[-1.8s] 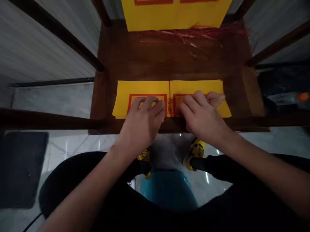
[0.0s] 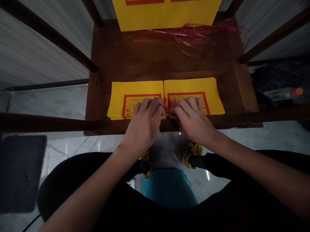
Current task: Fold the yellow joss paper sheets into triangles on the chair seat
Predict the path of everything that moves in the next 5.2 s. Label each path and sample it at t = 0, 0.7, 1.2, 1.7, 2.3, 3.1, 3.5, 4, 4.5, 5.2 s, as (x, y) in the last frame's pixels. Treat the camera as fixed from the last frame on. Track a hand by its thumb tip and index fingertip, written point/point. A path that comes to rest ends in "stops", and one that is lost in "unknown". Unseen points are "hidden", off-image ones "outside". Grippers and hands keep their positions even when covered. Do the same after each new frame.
left hand: (161, 115)/(164, 117) (160, 114)/(161, 116) (156, 116)/(161, 119) (154, 116)/(161, 121) (163, 119)/(164, 118) (155, 117)/(161, 121) (154, 120)/(161, 123) (164, 122)/(165, 121) (167, 113)/(162, 109) (166, 112)/(166, 109)
right hand: (176, 114)/(170, 115) (177, 114)/(170, 115) (178, 116)/(169, 115) (177, 115)/(170, 116) (178, 119)/(170, 121) (174, 114)/(172, 119) (175, 116)/(171, 120) (173, 118)/(169, 120) (173, 114)/(175, 114) (187, 113)/(185, 121)

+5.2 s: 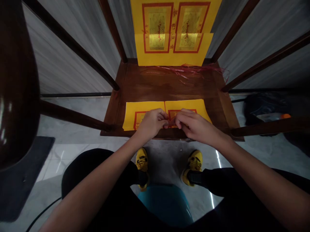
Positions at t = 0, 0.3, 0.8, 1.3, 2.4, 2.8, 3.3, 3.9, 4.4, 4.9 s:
left hand: (167, 123)/(167, 120) (168, 124)/(170, 125) (169, 125)/(170, 125) (171, 126)/(170, 127) (167, 124)/(168, 123) (167, 125)/(169, 122) (168, 126)/(167, 122) (168, 127)/(168, 122) (167, 126)/(169, 122) (169, 127)/(164, 117)
right hand: (183, 124)/(181, 130) (182, 124)/(181, 131) (178, 121)/(181, 124) (178, 120)/(169, 117) (170, 129)/(168, 131) (170, 131)/(167, 132) (167, 126)/(170, 127) stops

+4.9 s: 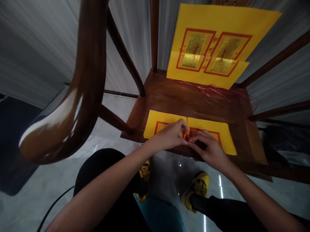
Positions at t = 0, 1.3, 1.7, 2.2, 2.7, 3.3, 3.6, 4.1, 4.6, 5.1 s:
left hand: (189, 144)/(186, 133) (184, 142)/(188, 142) (186, 146)/(188, 146) (186, 147)/(186, 147) (186, 145)/(186, 147) (185, 144)/(185, 148) (187, 148)/(183, 149) (182, 145)/(180, 146) (178, 148)/(177, 148) (175, 148)/(173, 148)

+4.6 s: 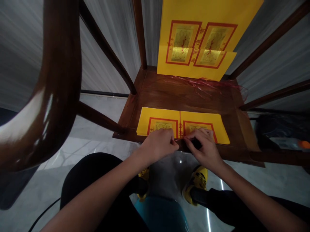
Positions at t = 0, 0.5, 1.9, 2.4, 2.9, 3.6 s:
left hand: (173, 143)/(172, 143) (169, 143)/(168, 144) (166, 143)/(164, 141) unknown
right hand: (186, 138)/(187, 142) (187, 138)/(188, 142) (186, 138)/(187, 140) (193, 134)/(189, 131) (203, 136)/(204, 125) (185, 141)/(184, 132)

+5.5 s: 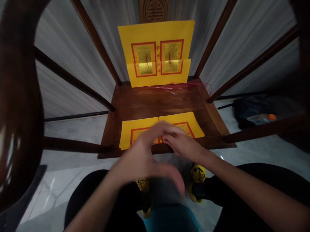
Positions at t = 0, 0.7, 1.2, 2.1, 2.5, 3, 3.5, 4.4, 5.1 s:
folded stack of yellow joss paper: (161, 129) (162, 131) (163, 138) (166, 116) (166, 118) (165, 118) (165, 118) (164, 135) (164, 135)
red tying string: (159, 121) (159, 121) (166, 142) (166, 117) (165, 118) (165, 119) (164, 118) (162, 136) (164, 135)
left hand: (188, 179)/(179, 136) (145, 151)/(147, 125) (133, 146)/(141, 142) (137, 118)/(124, 109) (138, 120)/(122, 110) (139, 120)/(125, 111) (140, 120)/(130, 112) (149, 134)/(149, 130) (159, 149)/(160, 141)

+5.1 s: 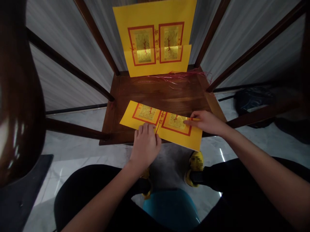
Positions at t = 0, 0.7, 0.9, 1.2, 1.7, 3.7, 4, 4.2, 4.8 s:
folded stack of yellow joss paper: (161, 123) (169, 130) (170, 133) (168, 128) (160, 114) (167, 131) (167, 118) (160, 116) (156, 114)
red tying string: (159, 121) (168, 129) (168, 128) hidden hidden (168, 131) hidden hidden hidden
left hand: (157, 137)/(158, 130) (156, 139)/(166, 133) (156, 136)/(162, 132) (153, 133)/(151, 121) (157, 129)/(141, 114) (154, 140)/(163, 136) (156, 132)/(155, 133) (158, 131)/(156, 133) (158, 128)/(157, 130)
right hand: (182, 122)/(191, 124) (189, 147)/(176, 127) (185, 136)/(176, 128) (177, 124)/(179, 127) (171, 117)/(179, 126) (180, 128)/(176, 130) (175, 121)/(180, 127) (170, 121)/(179, 127) (165, 124)/(158, 109)

